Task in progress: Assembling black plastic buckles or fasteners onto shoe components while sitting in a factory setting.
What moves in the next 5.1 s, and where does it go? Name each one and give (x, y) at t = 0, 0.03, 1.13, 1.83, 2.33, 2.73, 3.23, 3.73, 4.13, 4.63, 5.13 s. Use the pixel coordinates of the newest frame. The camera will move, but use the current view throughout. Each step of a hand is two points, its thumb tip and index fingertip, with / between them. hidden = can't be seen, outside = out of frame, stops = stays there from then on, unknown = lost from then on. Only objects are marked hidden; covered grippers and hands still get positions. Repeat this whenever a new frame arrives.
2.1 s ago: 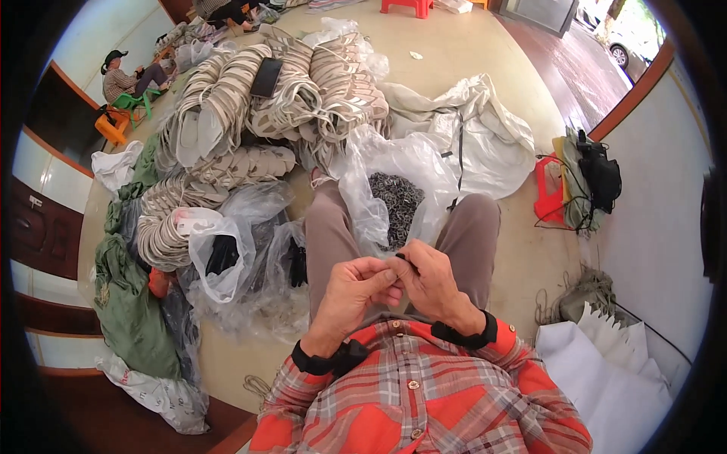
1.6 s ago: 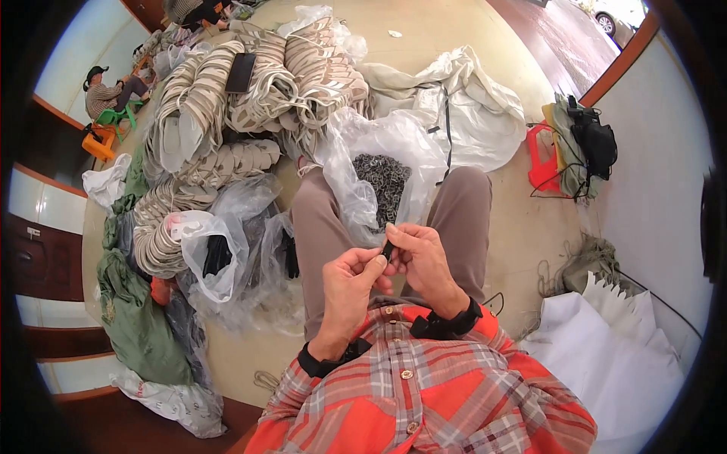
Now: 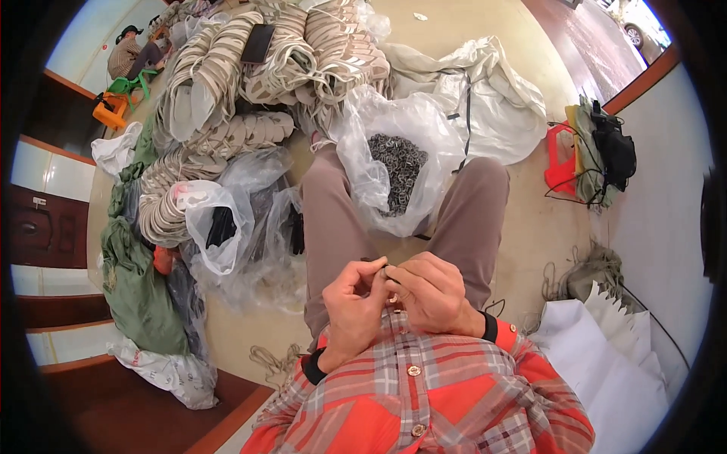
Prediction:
black strap with metal buckle: (385, 268) (384, 268) (387, 269) (381, 264) (382, 263) (376, 269) (392, 288) (381, 313) (336, 276) (311, 268) (316, 219)
left hand: (384, 273)/(384, 265) (385, 275)/(384, 265) (382, 278)/(385, 258) (381, 272)/(380, 255) (384, 271)/(381, 256) (388, 273)/(386, 259) (401, 293)/(402, 280) (387, 319)/(395, 293) (341, 284)/(350, 273) (304, 240)/(307, 244) (346, 210)/(349, 212)
right hand: (396, 287)/(395, 270) (396, 290)/(393, 273) (388, 267)/(378, 263) (387, 259)/(382, 253) (388, 256)/(393, 239) (391, 265)/(394, 244) (400, 292)/(395, 268) (390, 313)/(389, 295) (351, 286)/(356, 268) (379, 256)/(382, 251) (390, 235)/(393, 232)

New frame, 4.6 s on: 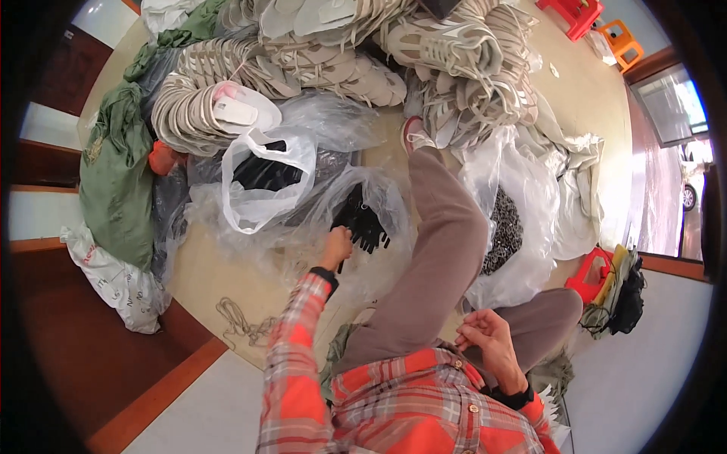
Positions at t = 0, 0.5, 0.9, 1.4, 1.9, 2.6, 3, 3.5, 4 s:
black strap with metal buckle: (341, 261) (368, 208) (368, 208) hidden hidden hidden hidden hidden hidden
black strap: hidden hidden hidden hidden (265, 167) (466, 312) (493, 300) (502, 300) (518, 313)
left hand: (349, 229)/(349, 233) (404, 218)/(405, 221) (385, 218)/(385, 220) (319, 215)/(318, 211) (267, 179)/(265, 181) (392, 236)/(391, 239) (416, 246)/(407, 233) (396, 190)/(397, 183) (485, 220)/(486, 209)
right hand: (463, 330)/(464, 324) (477, 312)/(479, 307) (478, 314)/(479, 310) (472, 318)/(473, 313) (476, 320)/(478, 315) (462, 326)/(454, 317) (478, 304)/(472, 301) (501, 322)/(503, 305) (514, 328)/(520, 306)

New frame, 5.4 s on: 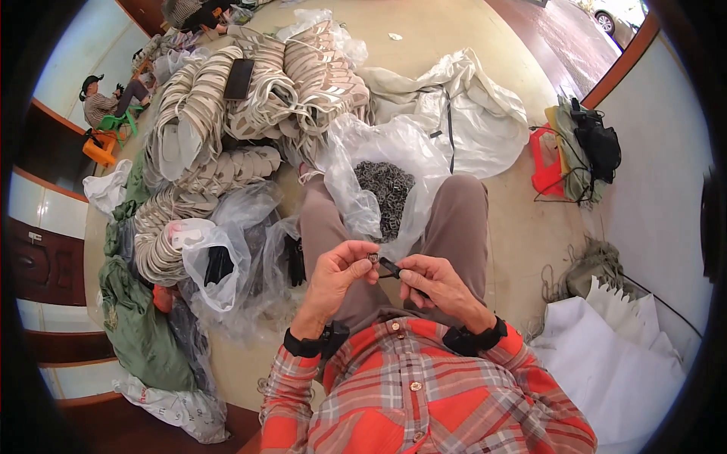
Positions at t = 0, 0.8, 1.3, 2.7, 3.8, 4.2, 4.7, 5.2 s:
black strap: (398, 272) (381, 278) (382, 272) (394, 270) (397, 272) (393, 262) (408, 265) (408, 271)
small metal buckle: (373, 259) (386, 281) (380, 273) (389, 279) hidden hidden hidden (402, 280)
left hand: (370, 261)/(376, 248) (381, 286)/(388, 272) (385, 279)/(383, 265) (385, 279)/(388, 270) (390, 284)/(392, 279) (386, 272)/(386, 269) (395, 280)/(391, 276) (397, 280)/(397, 280)
right hand: (405, 273)/(395, 271) (400, 283)/(396, 270) (388, 283)/(401, 271) (395, 274)/(398, 273) (390, 278)/(401, 276) (388, 270)/(398, 267) (398, 276)/(399, 278) (405, 259)/(410, 278)

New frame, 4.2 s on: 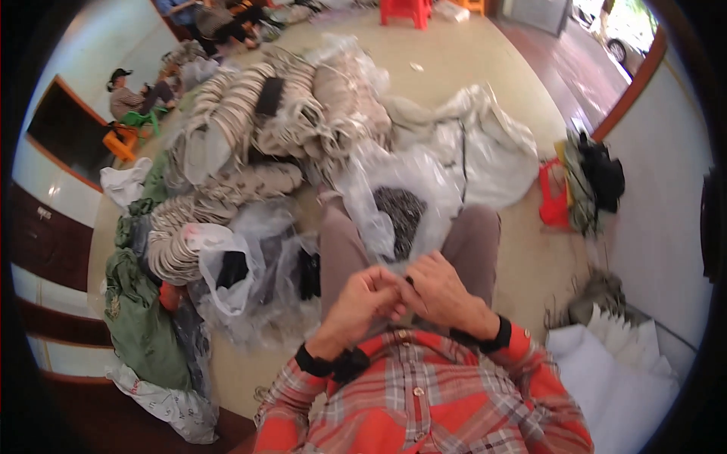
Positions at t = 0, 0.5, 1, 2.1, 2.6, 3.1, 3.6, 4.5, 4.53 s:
black strap: (408, 280) (421, 283) (421, 288) (402, 305) (402, 299) (401, 296) (386, 307) (385, 297) (385, 297)
small metal buckle: hidden hidden (415, 295) (395, 303) (392, 303) (393, 300) (393, 310) (383, 307) (383, 307)
left hand: (401, 288)/(401, 286) (409, 294)/(406, 292) (410, 295)/(410, 295) (397, 306)/(393, 311) (394, 305)/(390, 311) (392, 300)/(386, 305) (393, 314)/(384, 311) (376, 313)/(373, 307) (376, 313)/(374, 306)
right hand: (402, 287)/(411, 285) (411, 291)/(412, 294) (419, 277)/(422, 295) (401, 306)/(411, 308) (401, 302)/(403, 303) (399, 294)/(406, 302) (398, 322)/(406, 318) stops

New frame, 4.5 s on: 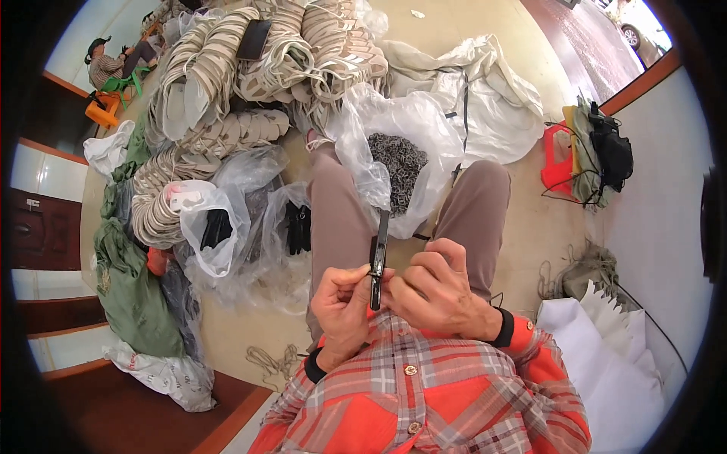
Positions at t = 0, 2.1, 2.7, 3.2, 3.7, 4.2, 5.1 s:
black strap: (378, 260) (390, 275) (402, 274) (400, 274) (394, 273) (389, 273) (374, 262)
small metal buckle: (376, 272) (384, 276) (393, 279) (392, 277) (388, 274) (387, 275) hidden
left hand: (368, 279)/(365, 271) (381, 278)/(383, 268) (379, 279)/(387, 271) (381, 280)/(386, 272) (366, 277)/(379, 268) (379, 278)/(379, 269) (374, 266)/(371, 254)
right hand: (397, 286)/(405, 290) (399, 275)/(403, 260) (402, 282)/(399, 259) (404, 284)/(400, 263) (404, 280)/(395, 265) (399, 280)/(393, 266) (385, 267)/(385, 255)

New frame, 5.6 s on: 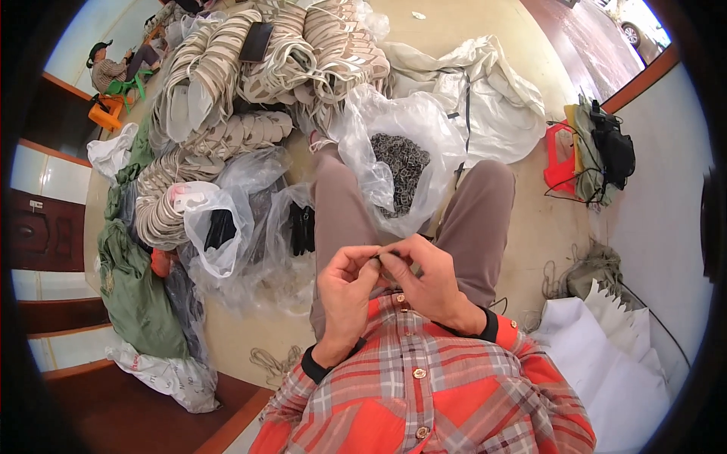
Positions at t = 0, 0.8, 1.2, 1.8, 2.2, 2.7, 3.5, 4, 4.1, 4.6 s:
black strap: (377, 258) (407, 259) (401, 257) (412, 257) (410, 260) (410, 259) (394, 280) (382, 276) (380, 276) (395, 281)
small metal buckle: hidden (401, 264) (396, 260) (401, 264) (404, 266) (401, 272) (395, 280) (397, 291) (396, 291) (393, 282)
left hand: (375, 259)/(377, 248) (393, 266)/(395, 257) (388, 260)/(394, 252) (397, 263)/(400, 260) (400, 267)/(401, 263) (401, 266)/(400, 262) (390, 283)/(386, 275) (391, 293)/(390, 283) (390, 293)/(389, 283) (382, 287)/(390, 274)
right hand: (384, 265)/(388, 251) (408, 245)/(408, 262) (406, 239)/(405, 262) (399, 249)/(409, 258) (410, 240)/(413, 267) (411, 242)/(409, 260) (396, 289)/(415, 292) (408, 305)/(416, 304) (406, 307)/(416, 306) (406, 275)/(402, 256)

